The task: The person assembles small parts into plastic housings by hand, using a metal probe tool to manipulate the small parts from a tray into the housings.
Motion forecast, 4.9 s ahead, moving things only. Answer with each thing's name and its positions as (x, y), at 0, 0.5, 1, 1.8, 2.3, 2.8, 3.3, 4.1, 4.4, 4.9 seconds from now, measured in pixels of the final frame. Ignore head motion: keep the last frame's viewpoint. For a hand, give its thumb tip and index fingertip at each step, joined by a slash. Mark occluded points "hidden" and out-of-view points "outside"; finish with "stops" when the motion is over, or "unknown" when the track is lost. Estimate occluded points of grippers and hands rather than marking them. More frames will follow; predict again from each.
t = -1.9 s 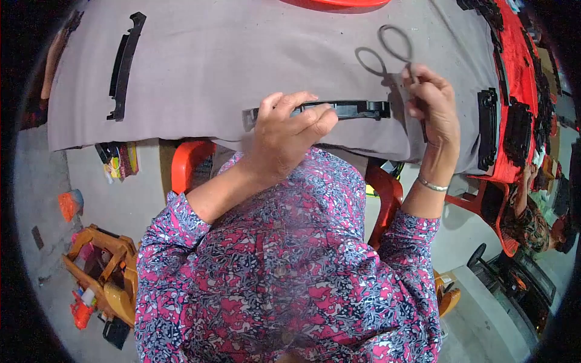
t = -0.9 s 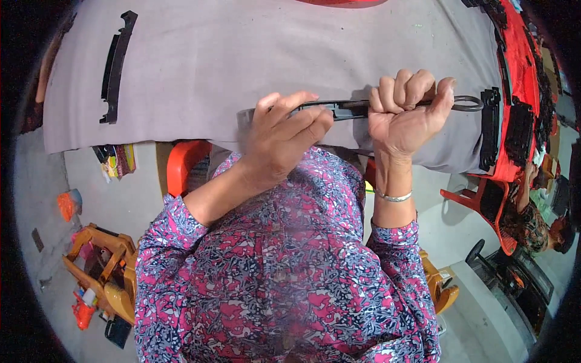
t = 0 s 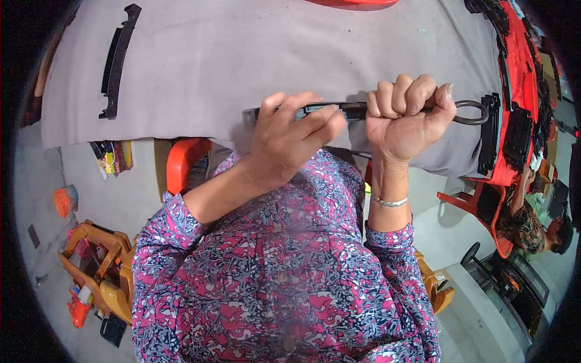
metal probe with loop handle: (410, 108) (412, 107) (415, 99) (364, 102) (364, 86) (407, 91) (409, 92) (413, 97) stops
black plastic housing: (320, 111) (317, 111) (321, 113) (315, 113) (322, 111) (305, 111) (308, 110) (326, 110) stops
left hand: (321, 135)/(338, 119) (322, 135)/(341, 120) (328, 139)/(342, 122) (327, 148)/(341, 131) (330, 140)/(345, 123) (281, 96)/(295, 76) (307, 100)/(317, 82) (335, 106)/(339, 95) stops
right hand: (451, 86)/(415, 110) (429, 74)/(406, 108) (464, 79)/(422, 95) (335, 129)/(332, 99) (324, 104)/(314, 84) (457, 62)/(416, 93) (470, 68)/(420, 93) (463, 81)/(423, 102) (460, 78)/(424, 99) unknown

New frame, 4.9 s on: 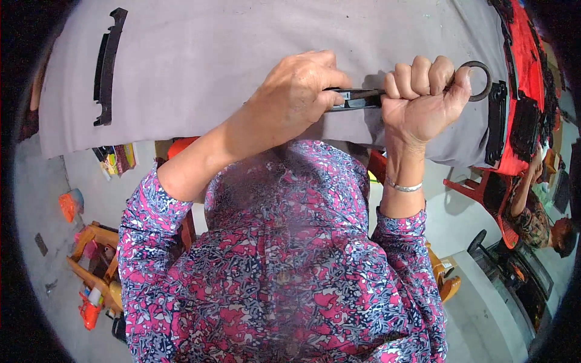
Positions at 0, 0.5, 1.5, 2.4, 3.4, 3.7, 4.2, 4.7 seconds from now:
metal probe with loop handle: (418, 84) (417, 82) (429, 92) (396, 79) (431, 86) (433, 90) (432, 90) (427, 86)

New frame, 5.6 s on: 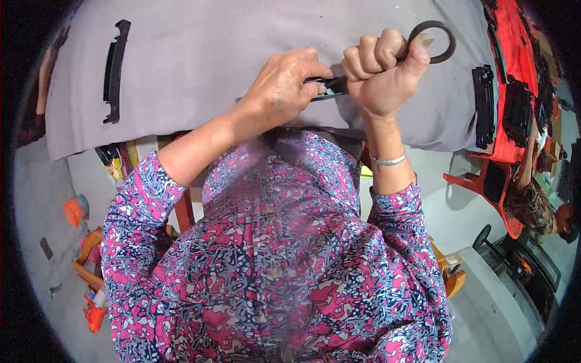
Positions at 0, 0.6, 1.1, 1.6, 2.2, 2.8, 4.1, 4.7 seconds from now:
metal probe with loop handle: (390, 63) (418, 55) (375, 101) (364, 119) (370, 21) (349, 13) (353, 18) (339, 21)
black plastic housing: (310, 90) (310, 86) (299, 82) (296, 78) (303, 73) (307, 78) (306, 77) (303, 77)
left hand: (318, 83)/(327, 74) (300, 94)/(309, 68) (266, 70)/(288, 53) (285, 55)/(309, 34) (308, 138)/(320, 88) (303, 138)/(320, 95) (301, 135)/(318, 99) (299, 131)/(314, 98)
right hand: (427, 37)/(390, 68) (429, 18)/(415, 50) (357, 93)/(354, 93) (370, 83)/(354, 121) outside/(372, 16) outside/(347, 10) outside/(350, 13) outside/(343, 26)

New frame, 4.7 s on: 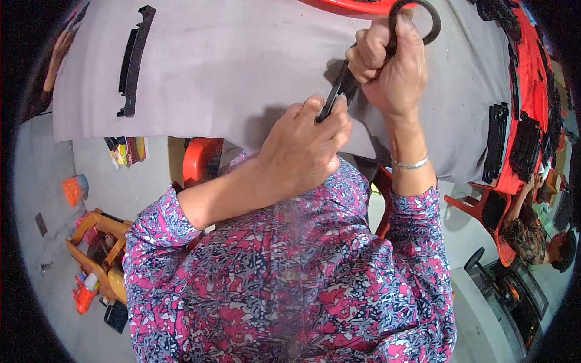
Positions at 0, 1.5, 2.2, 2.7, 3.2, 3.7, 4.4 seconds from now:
metal probe with loop handle: (386, 53) (393, 49) (416, 54) (405, 76) (407, 85) stops
black plastic housing: (337, 98) (341, 100) (337, 96) (339, 104) (343, 101) (324, 86) (160, 50)
left hand: (325, 151)/(345, 122) (327, 155)/(349, 126) (326, 143)/(343, 121) (327, 164)/(323, 112) (329, 155)/(323, 103) (315, 137)/(308, 95) (169, 80)/(150, 73)
right hand: (414, 19)/(389, 59) (417, 5)/(399, 45) (452, 16)/(433, 36) (414, 51)/(420, 56) (334, 106)/(343, 66) (316, 93)/(329, 49) (315, 80)/(317, 69)

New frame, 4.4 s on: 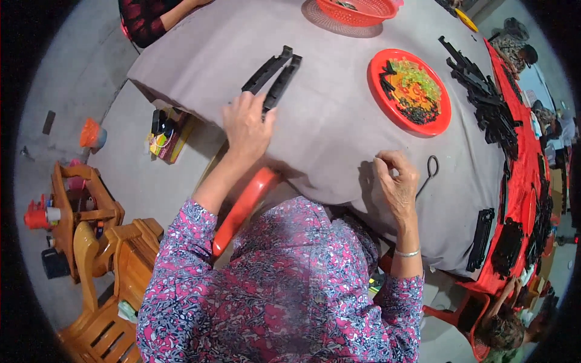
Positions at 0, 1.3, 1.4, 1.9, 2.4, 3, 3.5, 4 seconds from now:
black plastic housing: hidden hidden hidden hidden hidden (457, 173) (382, 159) (376, 165)
left hand: (274, 111)/(264, 96) (329, 141)/(336, 119) (327, 142)/(333, 120) (316, 148)/(323, 130) (318, 149)/(325, 133) (327, 144)/(333, 129) (363, 170)/(374, 139) (357, 173)/(368, 154)
right hand: (377, 164)/(379, 158) (480, 156)/(477, 157) (487, 148)/(483, 150) (498, 131)/(509, 116) (499, 133)/(502, 116) (452, 178)/(458, 157) (371, 171)/(377, 144) (434, 184)/(442, 180)

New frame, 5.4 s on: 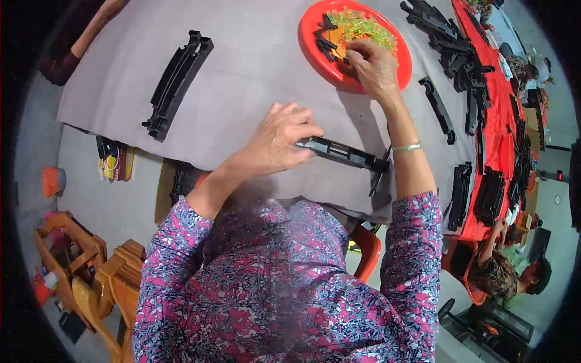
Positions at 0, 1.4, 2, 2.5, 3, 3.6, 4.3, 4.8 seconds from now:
small yellow-green vial: hidden (356, 144) (340, 148) stops
left hand: (305, 151)/(315, 136) (310, 153)/(318, 134) (318, 158)/(336, 133) (329, 152)/(342, 136) (324, 150)/(340, 140) (316, 146)/(340, 139) (335, 152)/(344, 141) (334, 149)/(339, 142)
right hand: (350, 53)/(350, 49) (368, 146)/(369, 140) (354, 158)/(353, 149) (352, 158)/(352, 152) (353, 158)/(354, 152) (358, 160)/(359, 155) (351, 155)/(351, 150) (355, 157)/(355, 150)

